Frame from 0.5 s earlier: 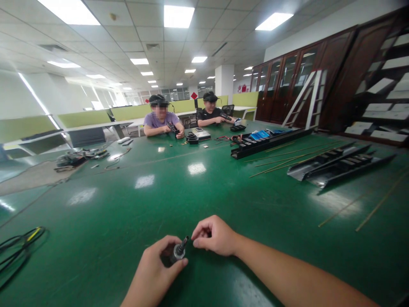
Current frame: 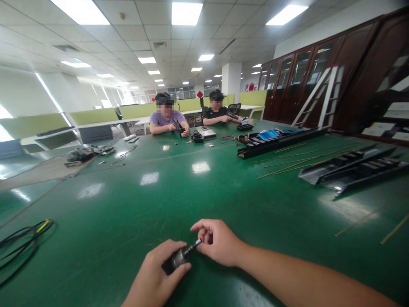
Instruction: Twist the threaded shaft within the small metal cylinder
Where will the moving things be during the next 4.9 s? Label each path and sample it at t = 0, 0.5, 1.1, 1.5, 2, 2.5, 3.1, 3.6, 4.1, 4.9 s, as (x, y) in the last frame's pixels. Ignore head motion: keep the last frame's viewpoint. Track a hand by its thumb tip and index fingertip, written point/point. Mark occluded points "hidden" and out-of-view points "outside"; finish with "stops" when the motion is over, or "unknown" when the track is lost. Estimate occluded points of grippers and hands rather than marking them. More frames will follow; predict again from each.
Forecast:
right hand: (200, 250)/(191, 235) (198, 260)/(190, 241) (196, 261)/(191, 248) (195, 259)/(191, 251) (195, 259)/(192, 253) stops

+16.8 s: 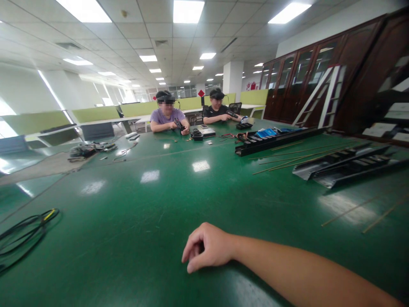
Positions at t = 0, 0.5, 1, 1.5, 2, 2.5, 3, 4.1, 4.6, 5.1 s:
right hand: (188, 283)/(181, 264) (191, 245)/(185, 234) (195, 247)/(185, 229) (193, 253)/(186, 238) (191, 253)/(185, 241) (190, 252)/(184, 239) (189, 251)/(184, 241) (189, 248)/(186, 243) stops

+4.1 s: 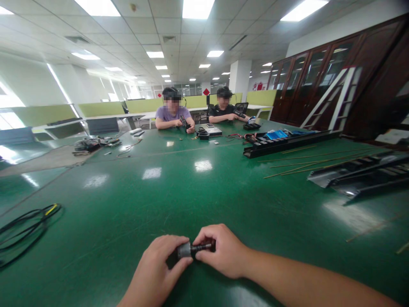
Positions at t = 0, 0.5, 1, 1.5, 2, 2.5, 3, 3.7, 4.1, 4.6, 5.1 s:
left hand: (188, 258)/(190, 244) (188, 258)/(190, 244) (187, 257)/(189, 243) (188, 257)/(190, 243) (188, 258)/(189, 243) (187, 257)/(189, 244) (187, 257)/(188, 243) (186, 256)/(187, 242) (184, 255)/(187, 241) (183, 253)/(185, 239) (182, 252)/(184, 238)

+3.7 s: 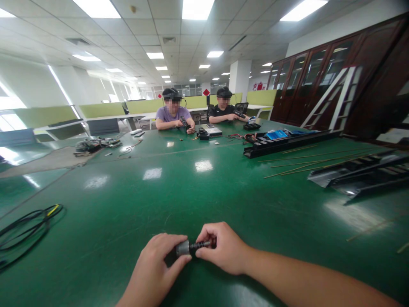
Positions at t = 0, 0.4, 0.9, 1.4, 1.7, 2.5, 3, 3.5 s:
small metal cylinder with threaded shaft: (189, 247) (188, 246) (187, 246) (186, 245) (185, 244) (183, 242) (182, 241) (181, 239)
left hand: (186, 255)/(188, 242) (185, 255)/(187, 241) (183, 253)/(186, 239) (182, 252)/(184, 238) (182, 253)/(184, 238) (179, 251)/(181, 236) (178, 249)/(181, 234) (177, 248)/(179, 233)
right hand: (198, 255)/(198, 249) (198, 254)/(199, 249) (197, 254)/(200, 248) (198, 252)/(200, 247) (199, 251)/(200, 247) (199, 248)/(201, 244) stops

